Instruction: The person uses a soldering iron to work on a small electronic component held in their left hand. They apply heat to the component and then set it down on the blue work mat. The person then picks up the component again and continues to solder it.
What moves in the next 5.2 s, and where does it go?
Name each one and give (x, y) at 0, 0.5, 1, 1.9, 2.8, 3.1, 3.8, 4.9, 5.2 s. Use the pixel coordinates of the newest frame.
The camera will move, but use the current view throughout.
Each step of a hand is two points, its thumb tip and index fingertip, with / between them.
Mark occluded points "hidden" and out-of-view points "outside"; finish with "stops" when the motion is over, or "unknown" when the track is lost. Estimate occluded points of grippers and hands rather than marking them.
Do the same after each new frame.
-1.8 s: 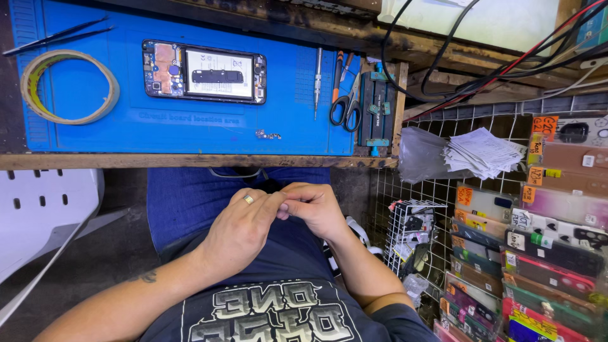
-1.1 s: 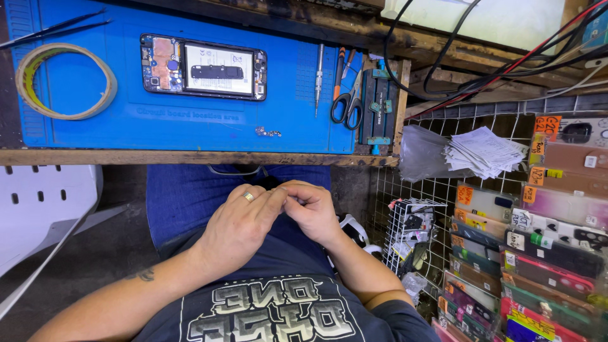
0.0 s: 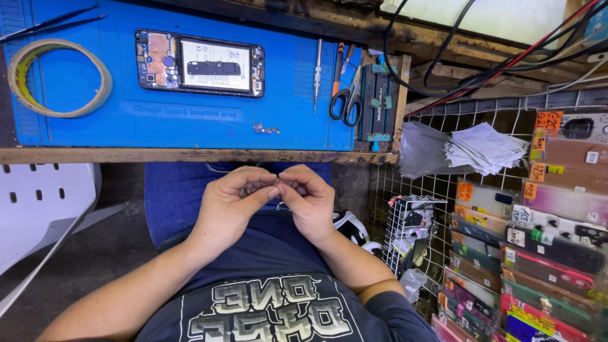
small blue circuit board: (267, 129) (267, 129) (267, 129) (267, 129) (272, 131) (272, 133) (274, 133) stops
tiny silver connector: hidden (269, 166) (267, 170) (284, 185) hidden hidden hidden (290, 124) (292, 125)
left hand: (271, 191)/(274, 180) (264, 175)/(266, 171) (263, 175)/(266, 171) (251, 205)/(257, 194) (267, 142)/(269, 131) (267, 145)/(271, 134) (265, 138)/(270, 129) (269, 135)/(275, 125) (272, 136)/(277, 125)
right hand: (279, 188)/(282, 176) (272, 175)/(272, 164) (271, 175)/(269, 163) (290, 187)/(290, 182) (304, 172)/(298, 167) (296, 134)/(295, 127) (293, 135)/(298, 128) (302, 133)/(299, 125) (301, 133)/(304, 121)

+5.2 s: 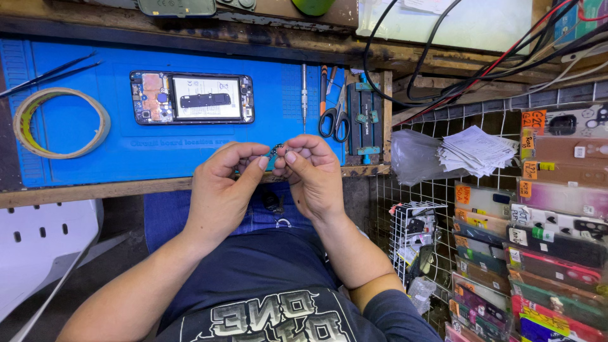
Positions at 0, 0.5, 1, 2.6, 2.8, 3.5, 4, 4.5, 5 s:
small blue circuit board: (271, 157) (271, 156) (257, 153) (251, 173) stops
tiny silver connector: (282, 148) (281, 152) (286, 154) (271, 142) stops
black soldering iron: hidden hidden hidden hidden (433, 88) (325, 132) stops
left hand: (264, 161)/(268, 150) (262, 161)/(266, 150) (247, 160)/(251, 148) (237, 187)/(236, 175) (241, 190)/(241, 177) (237, 186)/(238, 172) stops
right hand: (292, 154)/(294, 142) (289, 156)/(290, 150) (287, 156)/(287, 151) (604, 31)/(601, 26) (480, 110)/(474, 105) (361, 125)/(362, 121) stops

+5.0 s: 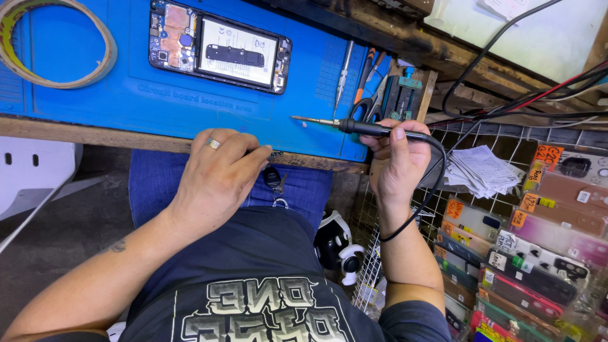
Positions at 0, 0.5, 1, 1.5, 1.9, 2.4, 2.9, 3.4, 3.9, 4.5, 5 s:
black soldering iron: (361, 127) (361, 128) (360, 128) (363, 140) (353, 155) stops
right hand: (400, 130)/(403, 125) (400, 131)/(402, 126) (400, 129)/(402, 126) (406, 140)/(404, 135) (396, 152)/(394, 147) stops

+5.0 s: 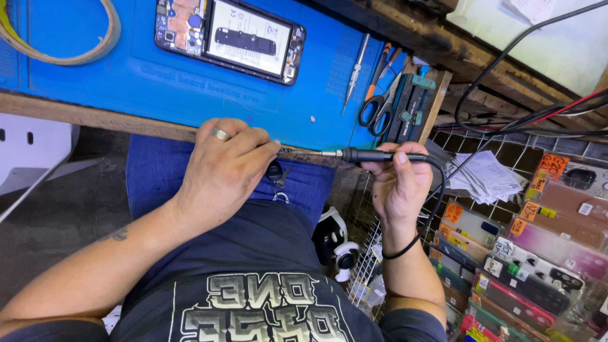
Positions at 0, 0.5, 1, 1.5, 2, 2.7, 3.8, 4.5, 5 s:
small blue circuit board: (283, 150) (284, 150) (283, 150) (284, 150) (283, 150) (284, 150) (294, 140) (284, 136) (281, 138)
black soldering iron: (359, 156) (355, 156) (355, 155) (355, 155) (356, 156) (359, 156) (471, 133) outside hidden
left hand: (271, 160)/(276, 147) (271, 160)/(277, 147) (271, 160)/(276, 146) (270, 162)/(276, 147) (271, 161)/(277, 147) (270, 160)/(276, 146) (274, 151)/(284, 134) (270, 145)/(277, 128) (265, 147)/(273, 130)
right hand: (402, 153)/(401, 148) (397, 154)/(395, 148) (396, 153)/(395, 147) (397, 151)/(395, 148) (398, 152)/(396, 147) (403, 153)/(400, 149) (525, 165)/(513, 155) outside unknown

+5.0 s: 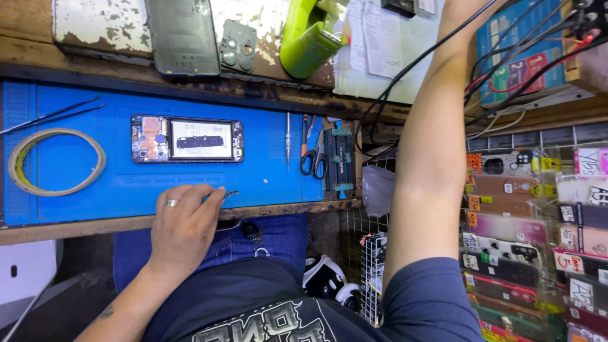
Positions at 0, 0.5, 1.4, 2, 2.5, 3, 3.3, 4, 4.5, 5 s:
small blue circuit board: (230, 194) (229, 188) (235, 196) (251, 193) (252, 193) (253, 193) (253, 193) (256, 193) (253, 202) (257, 206)
tiny silver connector: (265, 181) (265, 181) (264, 188) (263, 194) (261, 194) (262, 193) (262, 193) (266, 194) (266, 202) (271, 211)
left hand: (220, 204)/(222, 189) (217, 202)/(221, 188) (226, 208)/(227, 191) (240, 199)/(242, 193) (241, 198)/(244, 192) (242, 199)/(245, 194) (243, 200)/(247, 195) (244, 209)/(245, 195) (244, 218)/(245, 203) (246, 220)/(248, 208)

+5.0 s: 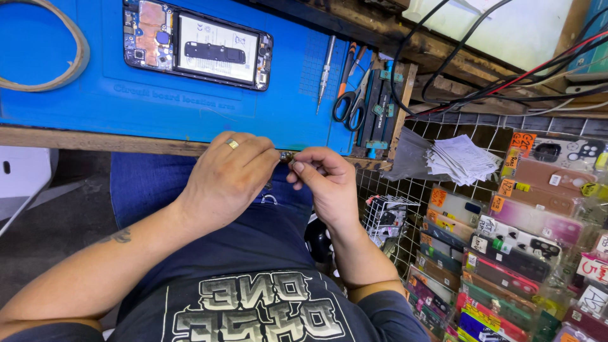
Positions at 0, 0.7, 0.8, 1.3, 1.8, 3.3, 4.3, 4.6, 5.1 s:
left hand: (269, 170)/(274, 156) (275, 167)/(285, 151) (276, 167)/(286, 152) (277, 165)/(287, 152) (276, 171)/(287, 158) (277, 172)/(287, 153) (279, 170)/(289, 157) stops
right hand: (299, 165)/(299, 157) (312, 172)/(314, 166) (310, 171)/(313, 166) (295, 164)/(297, 156) stops

